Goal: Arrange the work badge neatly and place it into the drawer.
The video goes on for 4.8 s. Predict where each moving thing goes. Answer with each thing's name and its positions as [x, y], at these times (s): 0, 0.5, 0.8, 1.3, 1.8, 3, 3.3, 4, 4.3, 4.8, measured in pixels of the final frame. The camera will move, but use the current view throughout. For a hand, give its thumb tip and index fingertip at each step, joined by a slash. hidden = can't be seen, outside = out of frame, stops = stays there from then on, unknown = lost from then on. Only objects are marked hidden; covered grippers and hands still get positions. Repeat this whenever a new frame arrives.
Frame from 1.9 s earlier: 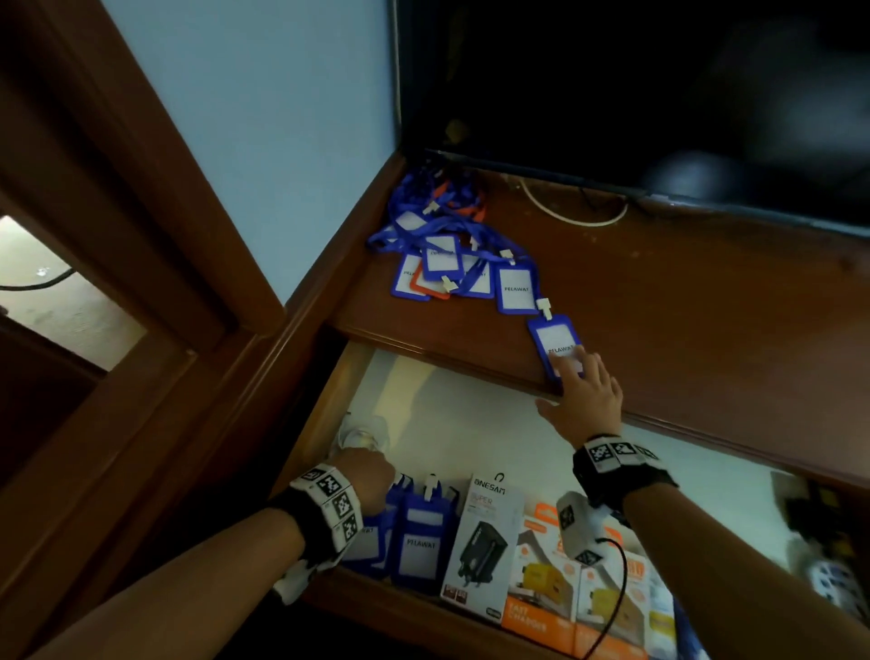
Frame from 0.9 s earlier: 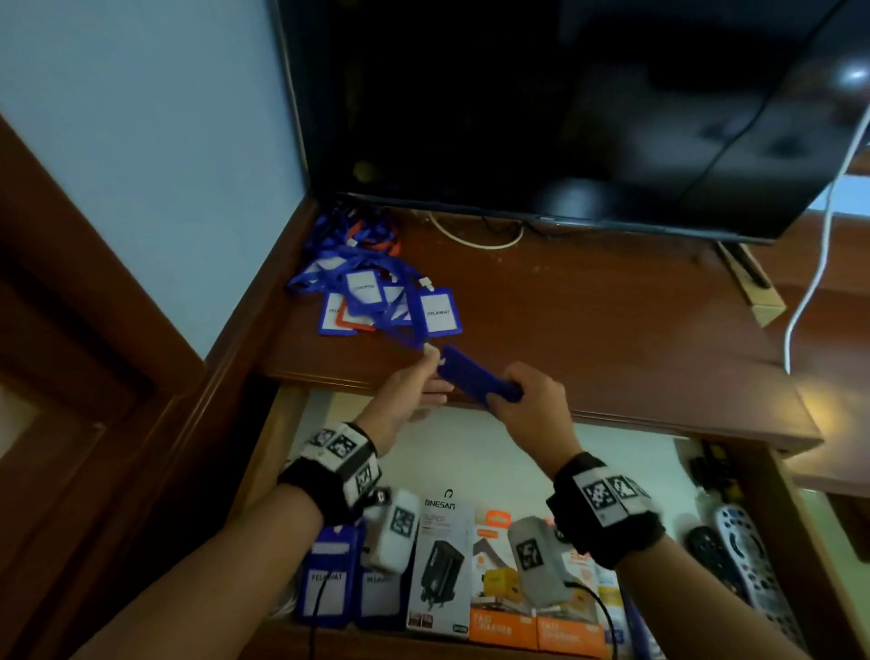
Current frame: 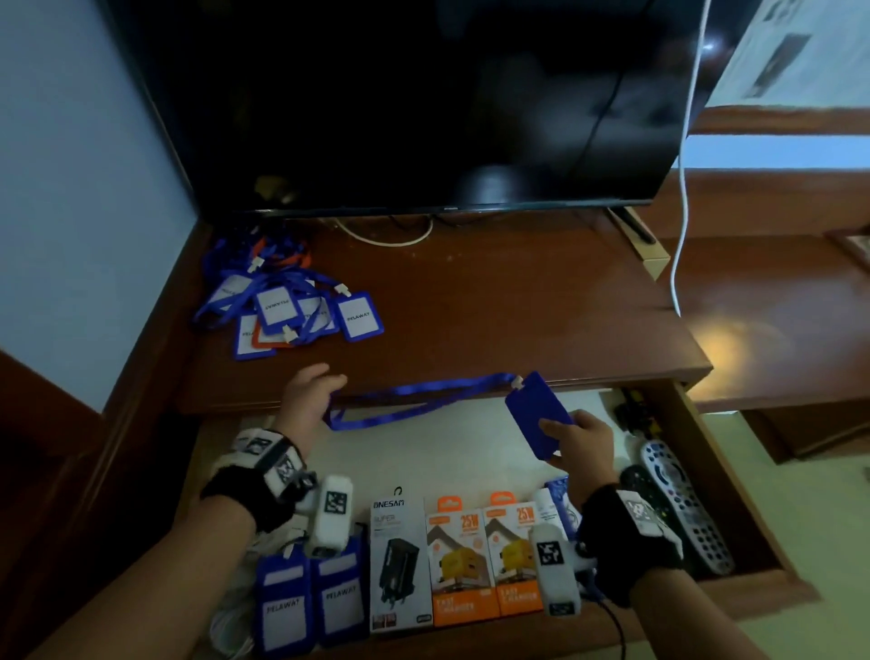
blue work badge with lanyard: [538, 414] [491, 418] [492, 449] [498, 463] [465, 401] [365, 335] [411, 397] [480, 482] [453, 445] [358, 358]
left hand: [342, 376]/[334, 364] [482, 389]/[481, 411] [469, 414]/[471, 418] [469, 427]/[475, 418] [436, 378]/[407, 359] [344, 344]/[338, 351] [394, 385]/[385, 389] [432, 451]/[448, 442] [407, 431]/[427, 414] [339, 369]/[343, 366]
right hand: [543, 428]/[558, 431] [498, 441]/[503, 437] [494, 452]/[493, 426] [486, 419]/[466, 434] [468, 402]/[467, 414] [456, 399]/[464, 424] [438, 388]/[429, 418] [473, 399]/[452, 400] [451, 429]/[444, 454] [433, 457]/[433, 467]

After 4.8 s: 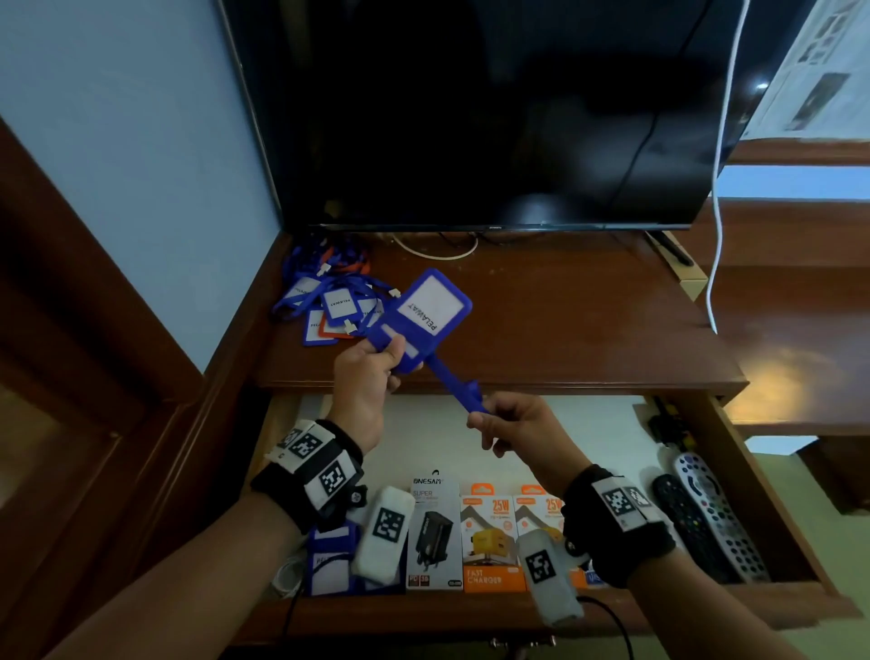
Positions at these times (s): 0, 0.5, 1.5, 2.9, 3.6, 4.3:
blue work badge with lanyard: [420, 318] [439, 395] [443, 373] [321, 547] [332, 543] [332, 543]
blue work badge with lanyard: [409, 315] [409, 315] [409, 315] [422, 337] [510, 362] [601, 404]
left hand: [399, 338]/[403, 336] [428, 396]/[430, 394] [414, 397]/[420, 388] [330, 520]/[338, 499] [390, 384]/[379, 343] [421, 397]/[412, 354]
right hand: [472, 417]/[472, 426] [474, 366]/[466, 388] [447, 399]/[444, 413] [400, 393]/[433, 352] [524, 377]/[529, 381] [614, 404]/[624, 416]

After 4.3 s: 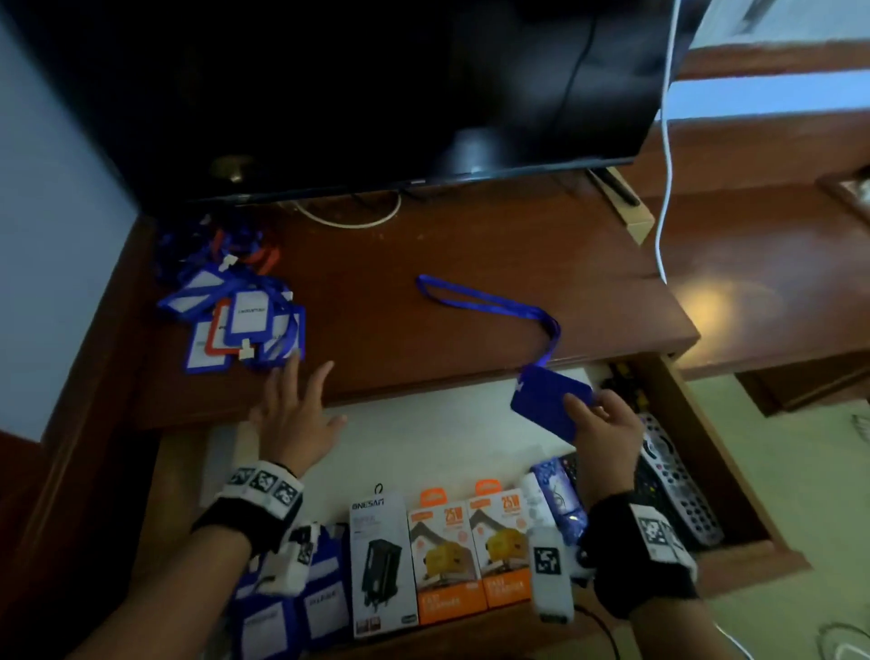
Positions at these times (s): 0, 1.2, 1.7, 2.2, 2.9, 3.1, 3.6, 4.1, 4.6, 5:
blue work badge with lanyard: [552, 401] [517, 487] [443, 478] [422, 557] [417, 500] [372, 440] [415, 472] [404, 468] [319, 352] [370, 433]
left hand: [347, 414]/[329, 362] [502, 460]/[495, 418] [429, 433]/[429, 390] [403, 506]/[417, 470] [391, 470]/[393, 463] [351, 434]/[354, 432] [407, 444]/[407, 442] [368, 437]/[381, 430] [308, 359]/[312, 364] [377, 410]/[368, 425]
right hand: [566, 399]/[579, 418] [533, 419]/[502, 455] [449, 460]/[439, 448] [442, 523]/[425, 512] [440, 452]/[436, 462] [442, 452]/[441, 473] [442, 393]/[419, 404] [431, 404]/[416, 432] [389, 433]/[393, 442] [391, 405]/[399, 433]

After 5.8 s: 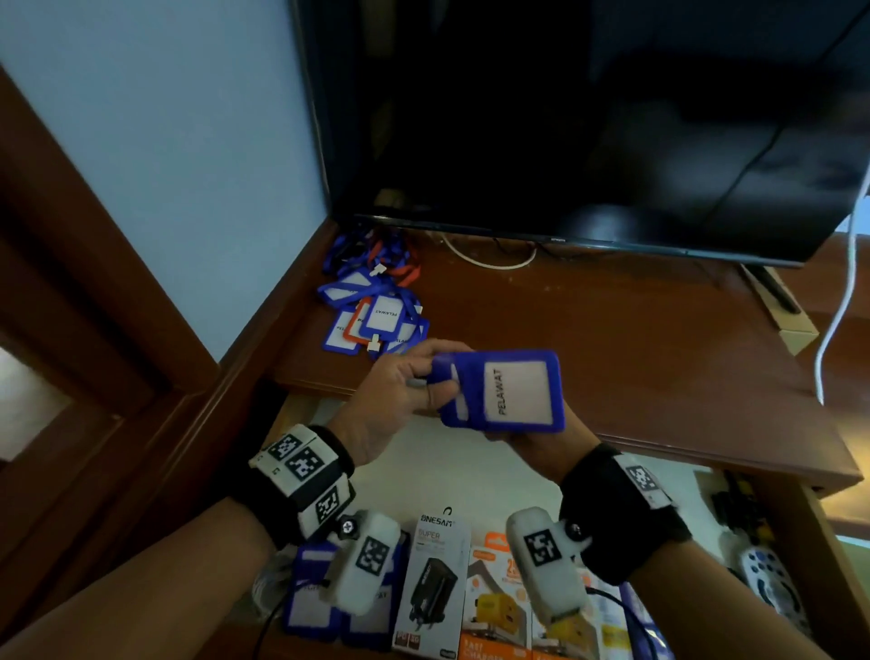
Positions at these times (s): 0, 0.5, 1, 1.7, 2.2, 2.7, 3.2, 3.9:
blue work badge with lanyard: [499, 391] [362, 399] [348, 523] [359, 584] [372, 600] stops
blue work badge with lanyard: [409, 335] [409, 335] [409, 335] [430, 364] [467, 386] [524, 286] [709, 207] [573, 281]
left hand: [452, 383]/[466, 364] [349, 407]/[351, 406] [357, 516]/[338, 515] [382, 565]/[374, 547] [425, 448]/[428, 426] [484, 327]/[496, 296] [451, 199]/[445, 210] [580, 214]/[571, 288]
right hand: [482, 371]/[478, 390] [409, 367]/[408, 368] [389, 376]/[406, 341] [418, 422]/[433, 372] [480, 402]/[474, 389] [547, 292]/[558, 284] [742, 219]/[767, 212] [568, 306]/[605, 299]

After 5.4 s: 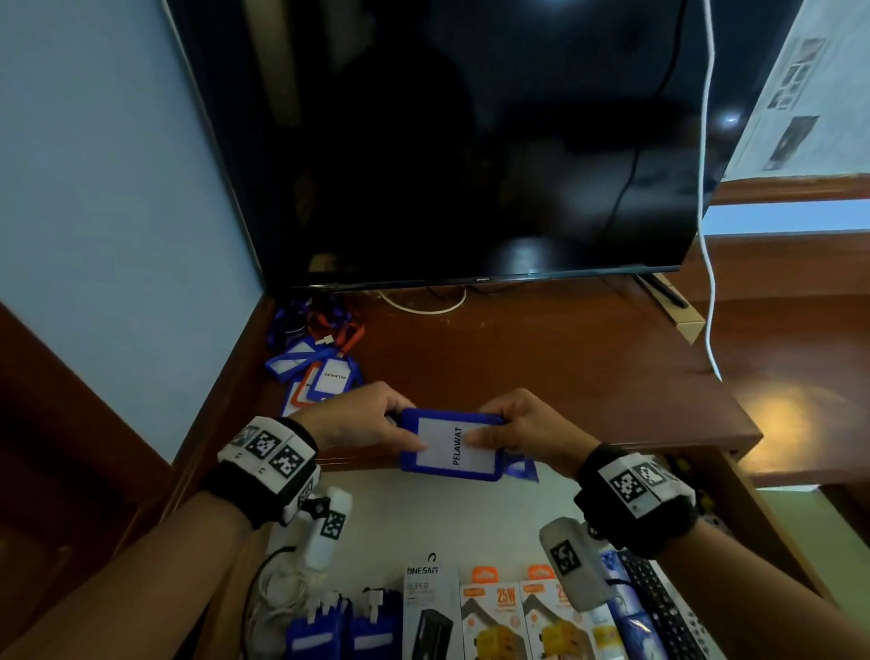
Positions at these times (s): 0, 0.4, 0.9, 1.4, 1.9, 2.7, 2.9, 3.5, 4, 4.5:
blue work badge with lanyard: [453, 445] [450, 456] [419, 392] [465, 472] [480, 509] [407, 388] [412, 409] [488, 498] [380, 435] [314, 612]
left hand: [426, 443]/[432, 436] [425, 450]/[428, 444] [395, 402]/[393, 401] [441, 468]/[433, 472] [447, 494]/[453, 492] [383, 409]/[389, 406] [385, 420]/[393, 426] [449, 481]/[459, 480] [351, 455]/[369, 437] [295, 593]/[285, 598]
right hand: [467, 435]/[472, 443] [474, 437]/[491, 459] [474, 444]/[481, 476] [482, 405]/[459, 418] [475, 453]/[487, 479] [473, 472]/[481, 491] [463, 473]/[480, 502] [502, 409]/[503, 436] [386, 470]/[391, 488] [380, 479]/[375, 490]

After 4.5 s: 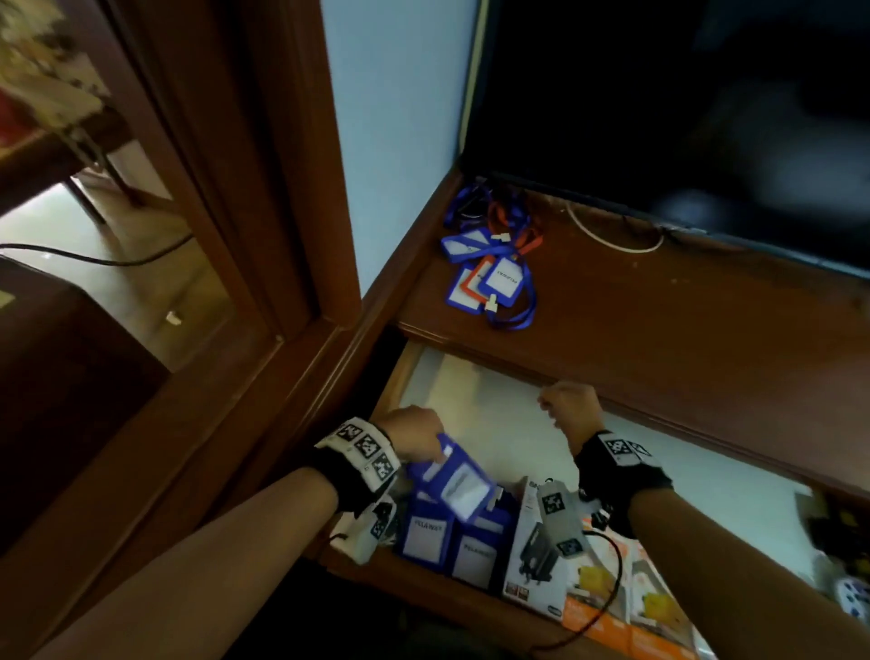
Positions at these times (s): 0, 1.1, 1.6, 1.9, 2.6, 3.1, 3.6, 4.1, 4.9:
blue work badge with lanyard: [455, 480] [435, 529] stops
blue work badge with lanyard: [503, 279] [519, 299] [557, 385] [614, 419] [705, 528] [670, 527] [681, 517] [721, 507] [723, 527]
left hand: [444, 457]/[431, 457] [478, 452]/[476, 438] [546, 397]/[555, 368] [619, 403]/[616, 402] [809, 522]/[793, 503] [777, 501]/[768, 503] [725, 431]/[718, 494] [743, 476]/[735, 481] [740, 520]/[715, 508]
right hand: [544, 395]/[541, 403] [520, 367]/[535, 367] [590, 367]/[578, 391] [685, 395]/[678, 431] [826, 516]/[821, 489] [811, 543]/[808, 559] [772, 548]/[734, 546] [788, 534]/[776, 529] [791, 535]/[772, 533]

